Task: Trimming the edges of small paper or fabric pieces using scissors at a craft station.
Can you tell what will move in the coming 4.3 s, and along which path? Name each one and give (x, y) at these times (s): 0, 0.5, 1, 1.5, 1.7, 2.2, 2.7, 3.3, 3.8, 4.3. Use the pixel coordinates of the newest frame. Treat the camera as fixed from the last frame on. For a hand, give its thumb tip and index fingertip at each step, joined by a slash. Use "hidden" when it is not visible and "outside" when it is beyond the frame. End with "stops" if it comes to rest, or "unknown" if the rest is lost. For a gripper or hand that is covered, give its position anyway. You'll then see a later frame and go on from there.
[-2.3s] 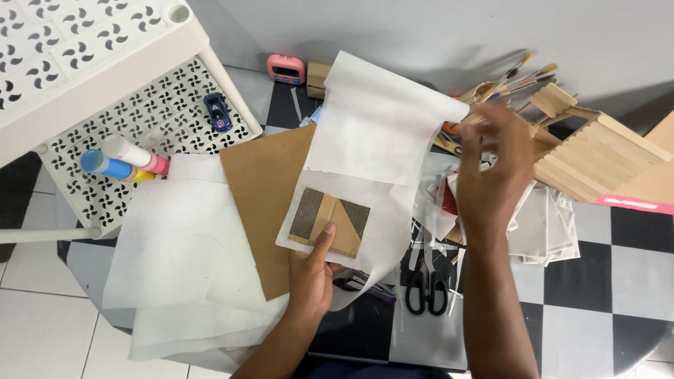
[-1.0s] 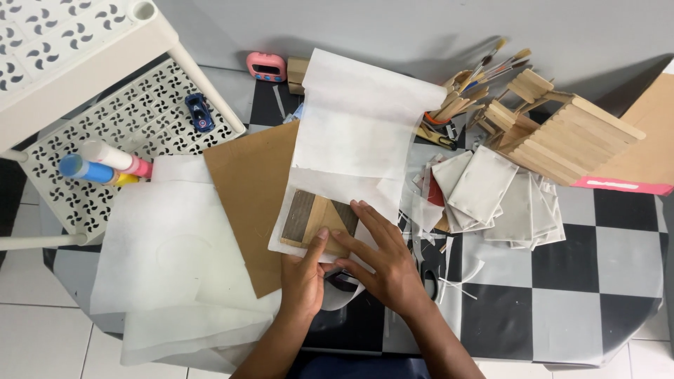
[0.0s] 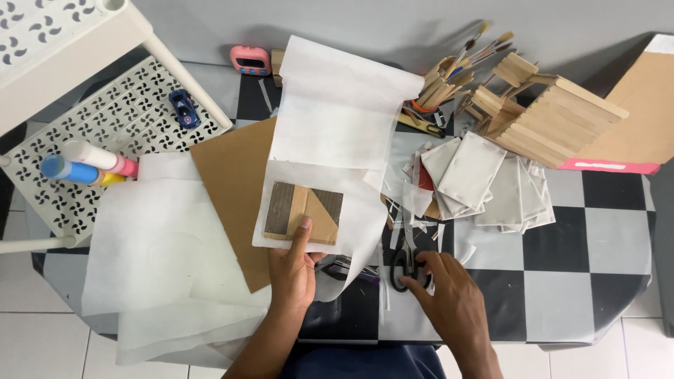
small brown cardboard rectangle: (303, 214) (307, 214) (313, 202) (317, 205) (319, 207) (318, 208) (318, 208) (319, 208) (321, 215) (320, 219)
black-handled scissors: (409, 253) (426, 273) (399, 322) (378, 288) (378, 285) (375, 281) (376, 278) (375, 275) (377, 270) (375, 269)
left hand: (307, 222)/(294, 202) (311, 222)/(291, 199) (318, 211)/(298, 192) (322, 212)/(305, 195) (323, 214)/(304, 197) (322, 213)/(306, 198) (323, 215)/(304, 198) (322, 215)/(303, 199) (325, 221)/(309, 207) (324, 225)/(308, 211)
right hand: (403, 277)/(419, 266) (433, 306)/(422, 273) (431, 371)/(381, 336) (372, 325)/(357, 290) (368, 320)/(358, 283) (367, 315)/(355, 278) (367, 310)/(357, 280) (362, 302)/(359, 282) stops

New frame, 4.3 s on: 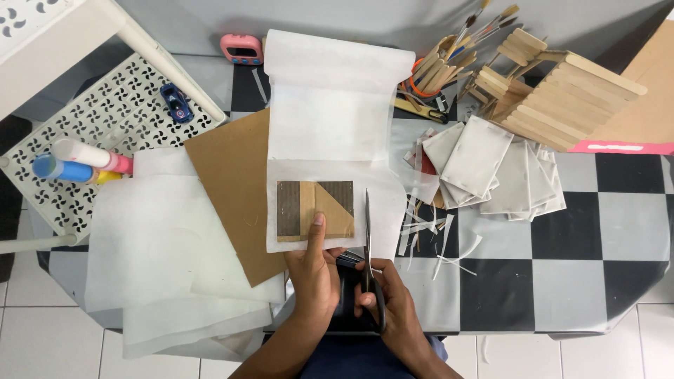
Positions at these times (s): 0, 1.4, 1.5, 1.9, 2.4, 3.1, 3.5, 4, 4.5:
small brown cardboard rectangle: (315, 211) (315, 222) (314, 223) (314, 227) (315, 233) (309, 236) (302, 250) (301, 263) (306, 264)
long white fabric sheet: (331, 138) (335, 146) (335, 146) (336, 150) (340, 156) (342, 160) (344, 174) stops
black-handled scissors: (369, 262) (370, 257) (370, 257) (371, 257) (371, 258) (377, 266) (403, 285) (407, 275) (408, 266)
left hand: (318, 217)/(303, 203) (318, 229)/(310, 217) (317, 230)/(306, 215) (317, 235)/(302, 217) (318, 241)/(302, 220) (311, 243)/(294, 217) (300, 261)/(287, 221) (299, 273)/(286, 231) (304, 273)/(289, 234)
right hand: (360, 292)/(358, 269) (360, 284)/(360, 266) (361, 286)/(361, 266) (362, 286)/(365, 267) (364, 290)/(364, 266) (383, 308)/(365, 275) (435, 331)/(394, 297) (429, 322)/(399, 281) (429, 313)/(412, 276)

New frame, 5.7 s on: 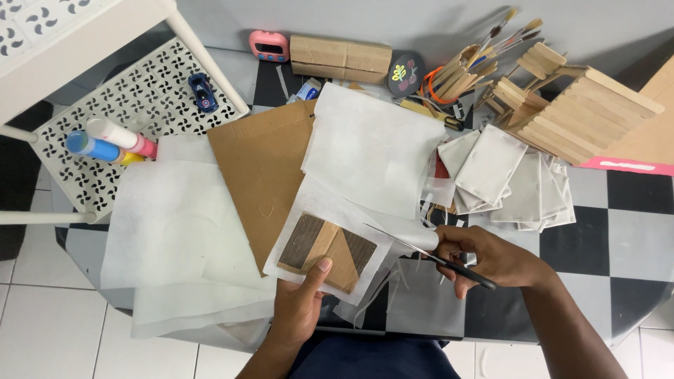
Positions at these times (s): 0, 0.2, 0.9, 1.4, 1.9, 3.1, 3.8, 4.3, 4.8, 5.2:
small brown cardboard rectangle: (327, 254) (328, 252) (330, 255) (330, 258) (333, 261) (343, 265) stops
black-handled scissors: (429, 255) (428, 253) (430, 256) (428, 254) (425, 253) (419, 250) (416, 249) (413, 246) stops
left hand: (326, 261)/(311, 226) (326, 261)/(311, 224) (329, 264)/(315, 232) (328, 266)/(313, 233) (331, 269)/(317, 235) (341, 273)/(330, 238) stops
right hand: (445, 297)/(445, 267) (447, 292)/(441, 255) (447, 292)/(457, 253) (449, 289)/(464, 246) (447, 289)/(462, 246) (440, 289)/(456, 242) (437, 285)/(451, 238) (438, 289)/(450, 242) (439, 294)/(447, 243) (436, 286)/(444, 240)

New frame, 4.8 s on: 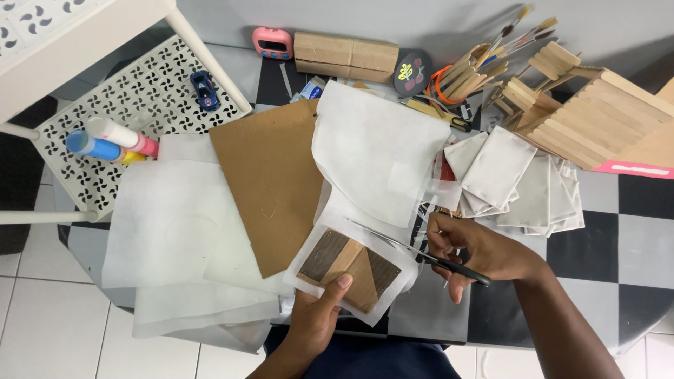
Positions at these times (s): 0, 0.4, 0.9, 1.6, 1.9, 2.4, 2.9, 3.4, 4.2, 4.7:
small brown cardboard rectangle: (349, 271) (349, 271) (353, 272) (355, 274) (355, 274) (356, 275) (355, 273) (270, 230) (325, 237) (357, 235)
black-handled scissors: (418, 253) (415, 250) (416, 251) (414, 248) (412, 248) (402, 243) (395, 236) (354, 200) (318, 174) (318, 174)
small white fabric square: hidden hidden hidden hidden hidden hidden (357, 270) (270, 226) (322, 236) (355, 233)
left hand: (345, 278)/(336, 240) (346, 278)/(336, 242) (349, 279)/(341, 244) (351, 281)/(343, 246) (352, 280)/(342, 244) (353, 280)/(347, 246) (353, 277)/(349, 246) (273, 240)/(254, 208) (320, 241)/(333, 220) (350, 213)/(357, 206)
right hand: (443, 302)/(452, 249) (440, 294)/(449, 245) (439, 294)/(446, 248) (436, 292)/(443, 244) (435, 291)/(440, 244) (424, 290)/(431, 239) (409, 276)/(421, 231) (359, 222)/(362, 196) (346, 238)/(351, 230) (373, 227)/(380, 227)

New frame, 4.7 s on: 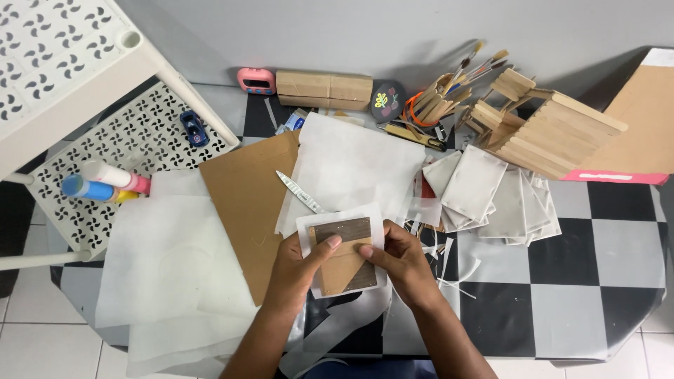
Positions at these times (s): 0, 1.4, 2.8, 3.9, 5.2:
small brown cardboard rectangle: (344, 256) (345, 261) (341, 280) (344, 283) hidden
small white fabric square: (342, 254) (343, 258) (343, 278) (344, 271) (352, 231)
left hand: (336, 235)/(343, 228) (342, 249)/(343, 243) (343, 270)/(340, 279) (345, 275)/(320, 291) (337, 265)/(365, 260)
right hand: (359, 247)/(366, 246) (364, 260)/(368, 250) (368, 253)/(356, 246) (364, 265)/(364, 259) (374, 252)/(379, 273)

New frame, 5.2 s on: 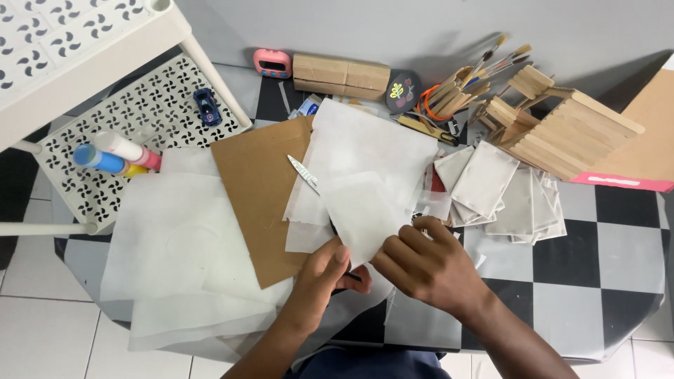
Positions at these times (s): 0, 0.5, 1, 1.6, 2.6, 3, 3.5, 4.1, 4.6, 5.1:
small white fabric square: (363, 218) (355, 216) (338, 210) (301, 203) (386, 241) (385, 249) (380, 247) (378, 253) (378, 250) (369, 233)
small purple stapler: hidden hidden hidden (355, 269) (441, 248) (442, 248) (441, 248) (438, 250) (438, 248) (427, 256)
left hand: (348, 251)/(373, 249) (363, 250)/(366, 247) (350, 250)/(347, 235) (319, 243)/(312, 232) (372, 279)/(369, 269) (376, 253)/(376, 255) (367, 248)/(363, 257) (360, 246)/(327, 269) (363, 248)/(346, 263) (360, 247)/(346, 262)
right hand: (386, 239)/(390, 260) (360, 259)/(382, 266) (382, 253)/(377, 258) (358, 285)/(364, 266) (399, 250)/(436, 265) (399, 250)/(421, 265) (395, 248)/(428, 268) (393, 253)/(434, 270) (394, 249)/(433, 269) (387, 267)/(410, 260)

